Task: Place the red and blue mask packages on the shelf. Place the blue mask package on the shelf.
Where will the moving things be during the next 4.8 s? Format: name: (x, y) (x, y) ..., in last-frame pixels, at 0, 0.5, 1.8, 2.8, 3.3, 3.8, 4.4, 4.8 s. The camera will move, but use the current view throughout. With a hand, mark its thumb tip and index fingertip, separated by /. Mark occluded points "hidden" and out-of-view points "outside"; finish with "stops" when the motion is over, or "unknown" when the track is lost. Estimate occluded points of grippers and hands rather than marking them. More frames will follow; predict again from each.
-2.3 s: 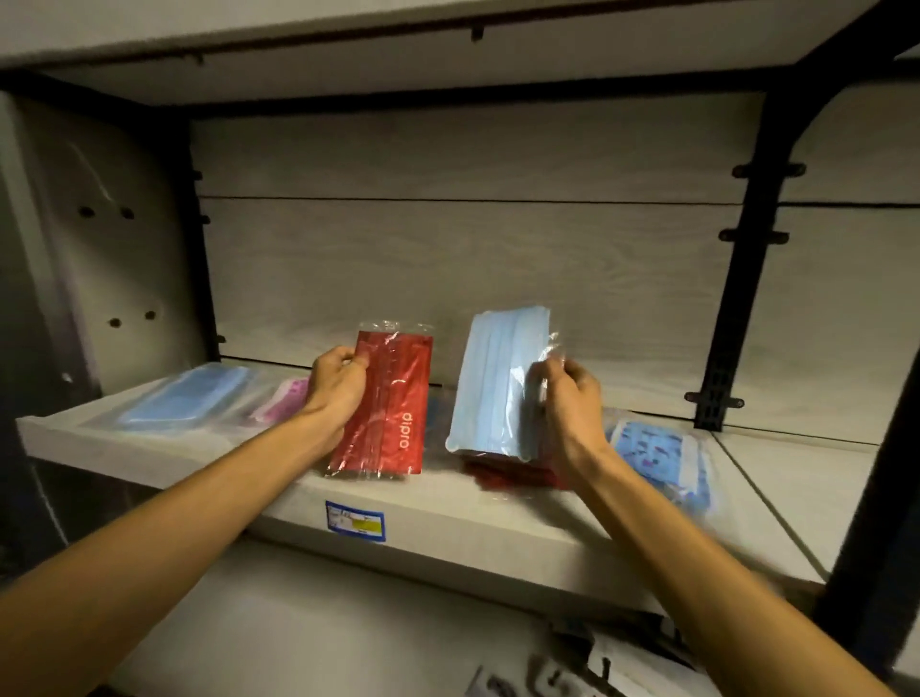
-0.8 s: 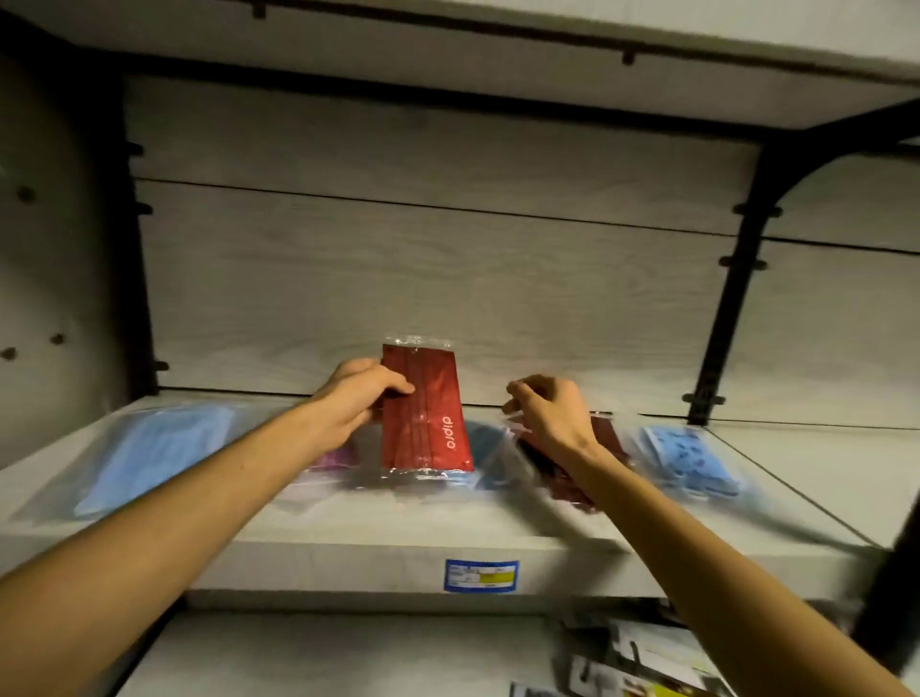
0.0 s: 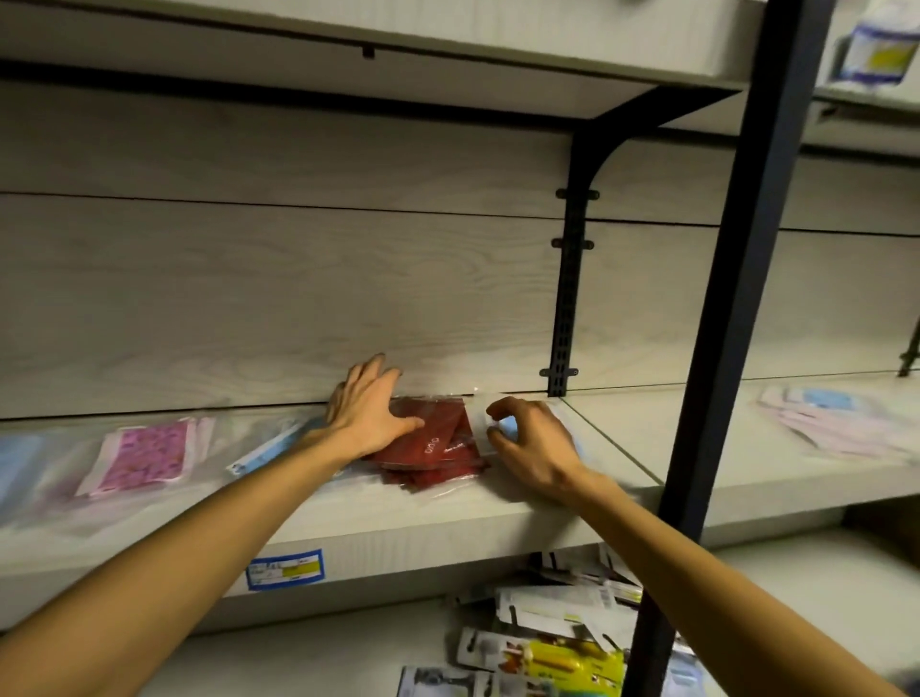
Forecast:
blue unicorn-print mask package: (828, 398) (828, 398) (828, 398) (864, 359) (855, 369) (866, 364) (892, 346) (893, 350)
blue unicorn-print mask packages: hidden hidden (832, 405) (832, 405) (832, 405) (816, 398) (805, 361) (810, 365)
left hand: (424, 420)/(398, 367) (580, 422)/(563, 412) (809, 397)/(771, 391) (762, 408)/(769, 404) (826, 393)/(780, 402) (804, 419)/(788, 404) (785, 385)/(769, 378) (794, 402)/(777, 384)
right hand: (492, 425)/(490, 407) (664, 431)/(672, 394) (865, 397)/(895, 419) (865, 370)/(869, 371) (857, 376)/(850, 382) (860, 378)/(861, 378) (885, 357)/(877, 362) (879, 373)/(887, 352)

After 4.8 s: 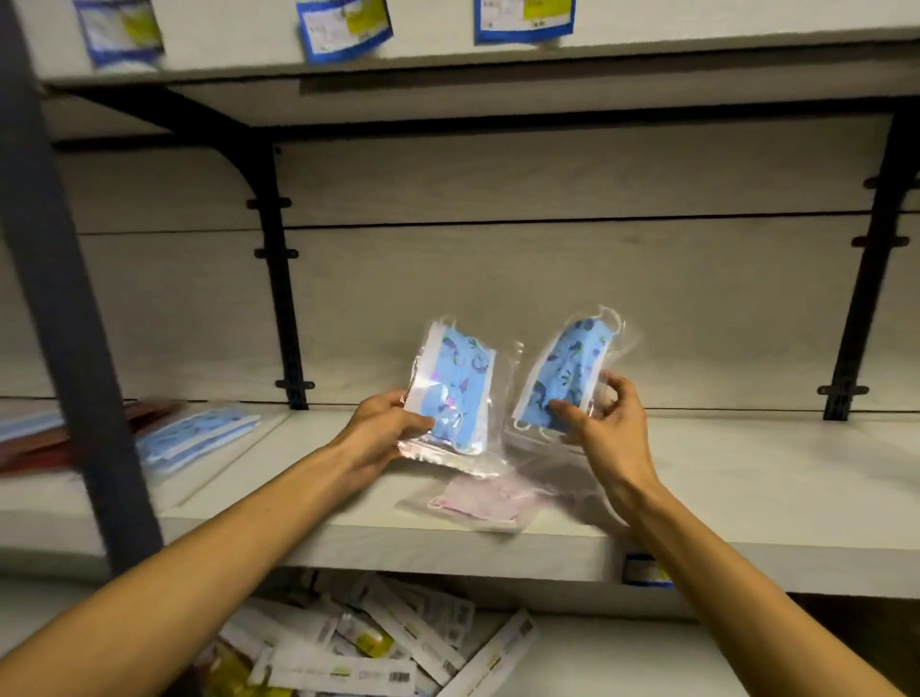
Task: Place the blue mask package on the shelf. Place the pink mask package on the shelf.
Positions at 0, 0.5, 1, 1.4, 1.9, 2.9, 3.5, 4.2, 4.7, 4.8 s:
blue unicorn-print mask package: (566, 375) (396, 387) (106, 459) (68, 504) (134, 440) (201, 439) (213, 432) stops
blue unicorn-print mask packages: (454, 389) (240, 422) outside outside outside (40, 434) outside hidden hidden hidden
pink patterned mask packages: (482, 499) (482, 499) (482, 499) (482, 499) (482, 499) (482, 499) (482, 499) (482, 499) (495, 474) (499, 471)
left hand: (429, 434)/(437, 410) (234, 483)/(232, 446) outside outside outside (90, 442)/(108, 417) (30, 627)/(41, 609) (483, 481)/(478, 445) (483, 433)/(493, 424) (476, 425)/(484, 414)
right hand: (555, 405)/(588, 378) (358, 416)/(370, 405) outside/(31, 489) outside/(34, 522) (46, 459)/(86, 445) (101, 428)/(147, 396) (215, 646)/(239, 561) (559, 532)/(586, 478) (536, 481)/(596, 438) (545, 483)/(593, 441)

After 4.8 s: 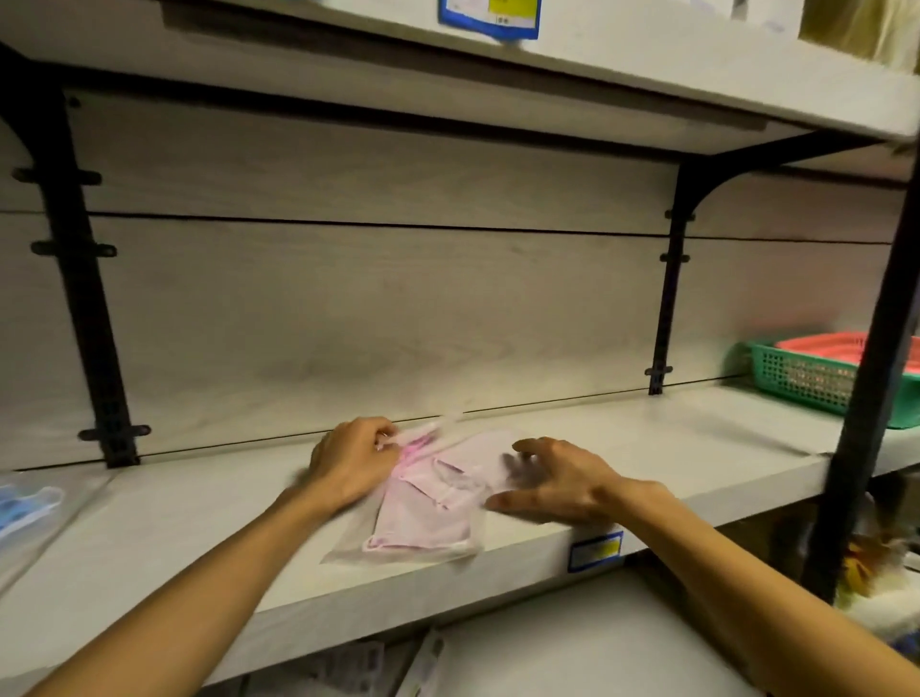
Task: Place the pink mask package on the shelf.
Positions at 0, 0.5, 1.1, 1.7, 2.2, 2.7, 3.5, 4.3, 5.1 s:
pink patterned mask packages: (423, 492) (410, 490) (403, 492) (399, 486) (383, 411) (287, 432) hidden outside outside
pink patterned mask packages: (477, 463) (464, 462) (457, 425) (517, 390) (514, 386) (471, 381) outside outside outside
left hand: (392, 446)/(397, 432) (394, 422)/(395, 437) (394, 408)/(380, 427) (431, 498)/(399, 472) (371, 424)/(377, 424) (263, 465)/(289, 452) unknown
right hand: (487, 494)/(511, 443) (491, 451)/(494, 456) (501, 425)/(501, 445) (564, 382)/(549, 421) (535, 403)/(526, 395) (494, 401)/(483, 399) unknown

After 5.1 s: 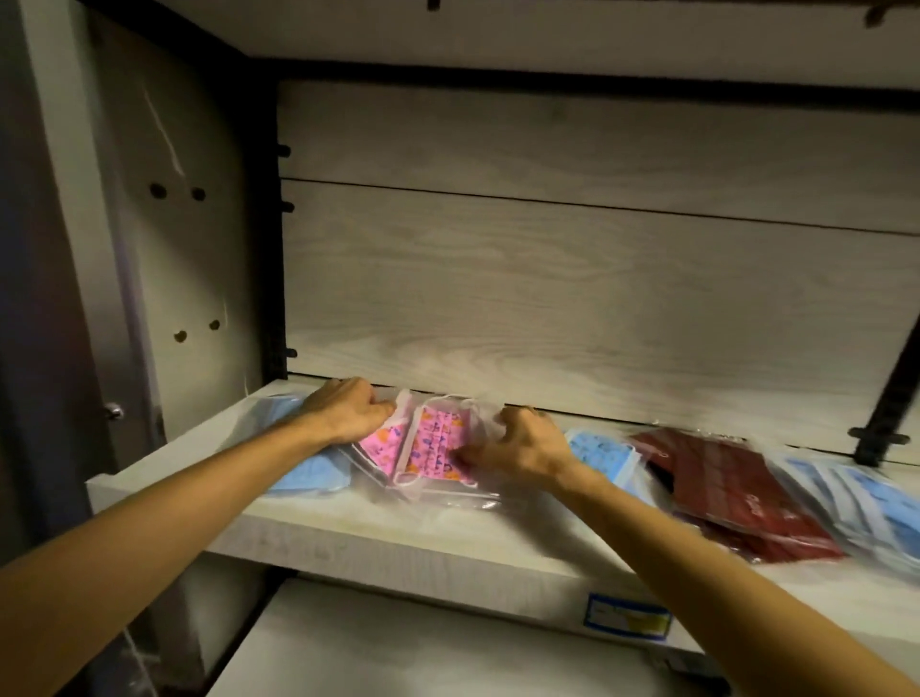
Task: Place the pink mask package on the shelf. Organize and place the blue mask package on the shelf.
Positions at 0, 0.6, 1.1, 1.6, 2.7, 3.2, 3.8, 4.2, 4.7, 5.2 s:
blue unicorn-print mask package: (887, 514) (887, 514) (871, 514) (861, 508) outside outside outside outside outside outside
blue unicorn-print mask packages: (824, 496) (819, 495) (815, 494) (817, 496) (908, 434) outside outside outside outside outside
stack of blue patterned mask packages: (862, 523) (855, 520) (849, 517) (842, 512) (914, 442) outside outside outside outside outside
left hand: (393, 403)/(379, 420) (674, 420)/(657, 404) (833, 510)/(803, 506) (834, 496)/(800, 499) (811, 453)/(791, 454) outside outside outside outside outside
right hand: (446, 456)/(495, 452) (769, 439)/(809, 412) (904, 492)/outside outside outside outside outside outside outside outside

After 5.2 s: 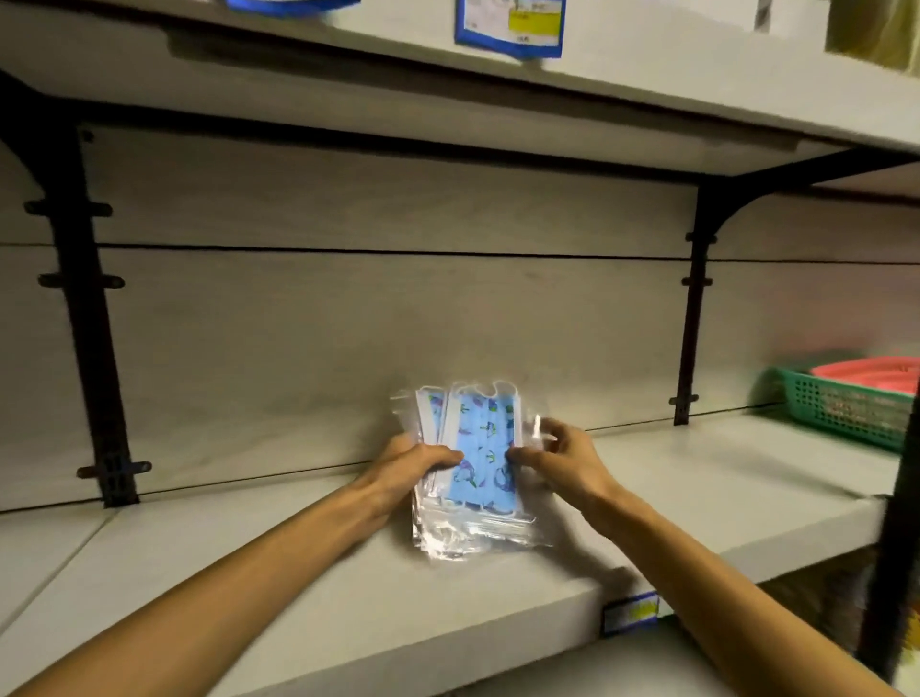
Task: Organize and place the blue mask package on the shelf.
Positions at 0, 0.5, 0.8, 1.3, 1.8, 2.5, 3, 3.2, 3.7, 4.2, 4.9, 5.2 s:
blue unicorn-print mask package: (482, 450) (446, 457) (482, 445) (481, 470) (484, 464) (495, 476) (507, 477) (517, 480) (500, 468) (544, 475) (501, 499) (500, 503)
blue unicorn-print mask packages: (436, 438) (405, 462) (426, 472) (424, 484) (431, 477) (435, 488) (435, 491) (438, 495) (433, 486) (447, 496) (425, 519) (426, 523)
stack of blue patterned mask packages: (467, 460) (432, 471) (432, 486) (434, 493) (423, 487) (417, 496) (414, 497) (411, 496) (412, 500) (417, 501) (413, 510) (412, 510)
left hand: (459, 463)/(463, 450) (408, 448)/(422, 452) (409, 463)/(416, 459) (420, 469)/(402, 455) (411, 438)/(416, 443) (417, 444)/(407, 450) (407, 439)/(400, 451) (399, 437)/(402, 449) (423, 461)/(407, 455) (417, 447)/(418, 453) (402, 447)/(414, 456) (402, 446)/(415, 461)
right hand: (511, 453)/(517, 436) (479, 440)/(472, 435) (503, 424)/(494, 420) (491, 435)/(487, 454) (493, 424)/(483, 429) (494, 433)/(485, 437) (507, 429)/(498, 427) (505, 436)/(502, 438) (508, 431)/(498, 436) (514, 431)/(508, 425) (465, 481)/(422, 437) (468, 484)/(441, 469)

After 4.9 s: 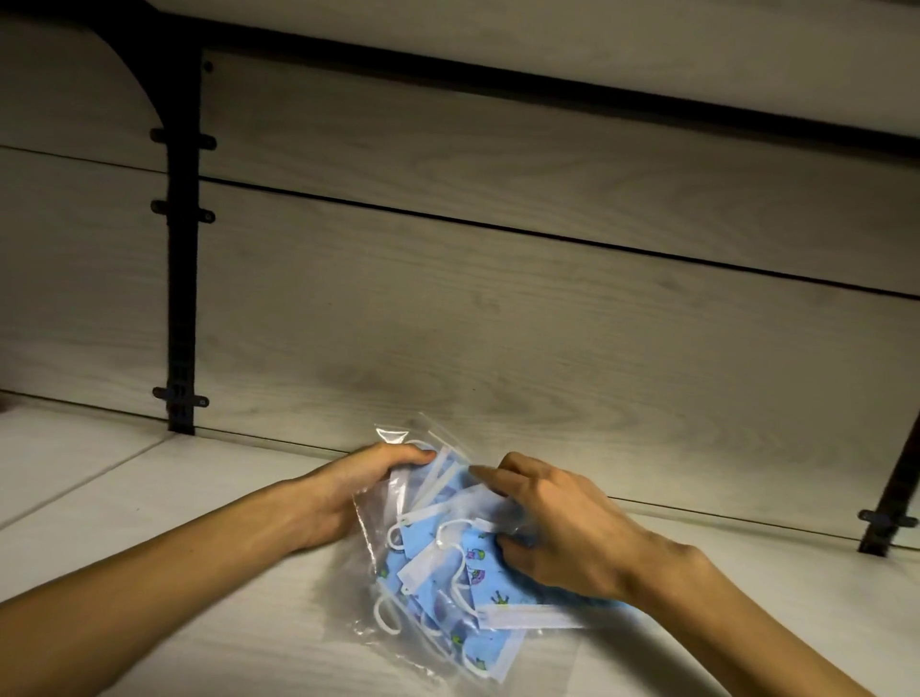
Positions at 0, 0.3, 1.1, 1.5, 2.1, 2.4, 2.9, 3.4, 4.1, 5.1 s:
blue unicorn-print mask package: (539, 579) (536, 585) (509, 557) (512, 552) (514, 588) (543, 601) (570, 597) (610, 577) (642, 575) (601, 600)
blue unicorn-print mask packages: (438, 563) (436, 569) (431, 566) (427, 574) (440, 585) (454, 590) (475, 576) (512, 560) (531, 544) (593, 536)
stack of blue patterned mask packages: (427, 546) (424, 547) (419, 538) (419, 538) (436, 540) (450, 530) (472, 522) (495, 534) (560, 535) (596, 540)
left hand: (436, 463)/(450, 478) (437, 462)/(445, 486) (429, 430)/(441, 457) (438, 439)/(461, 468) (422, 480)/(442, 493) (433, 482)/(455, 488) (452, 449)/(491, 469) (446, 408)/(511, 471) (467, 376)/(561, 460) (559, 597)/(547, 507)
right hand: (497, 535)/(460, 459) (500, 542)/(473, 508) (477, 511)/(440, 447) (495, 513)/(467, 478) (493, 549)/(477, 514) (535, 557)/(528, 524) (557, 533)/(510, 413) (596, 517)/(585, 483) (621, 503)/(610, 446) (715, 488)/(731, 436)

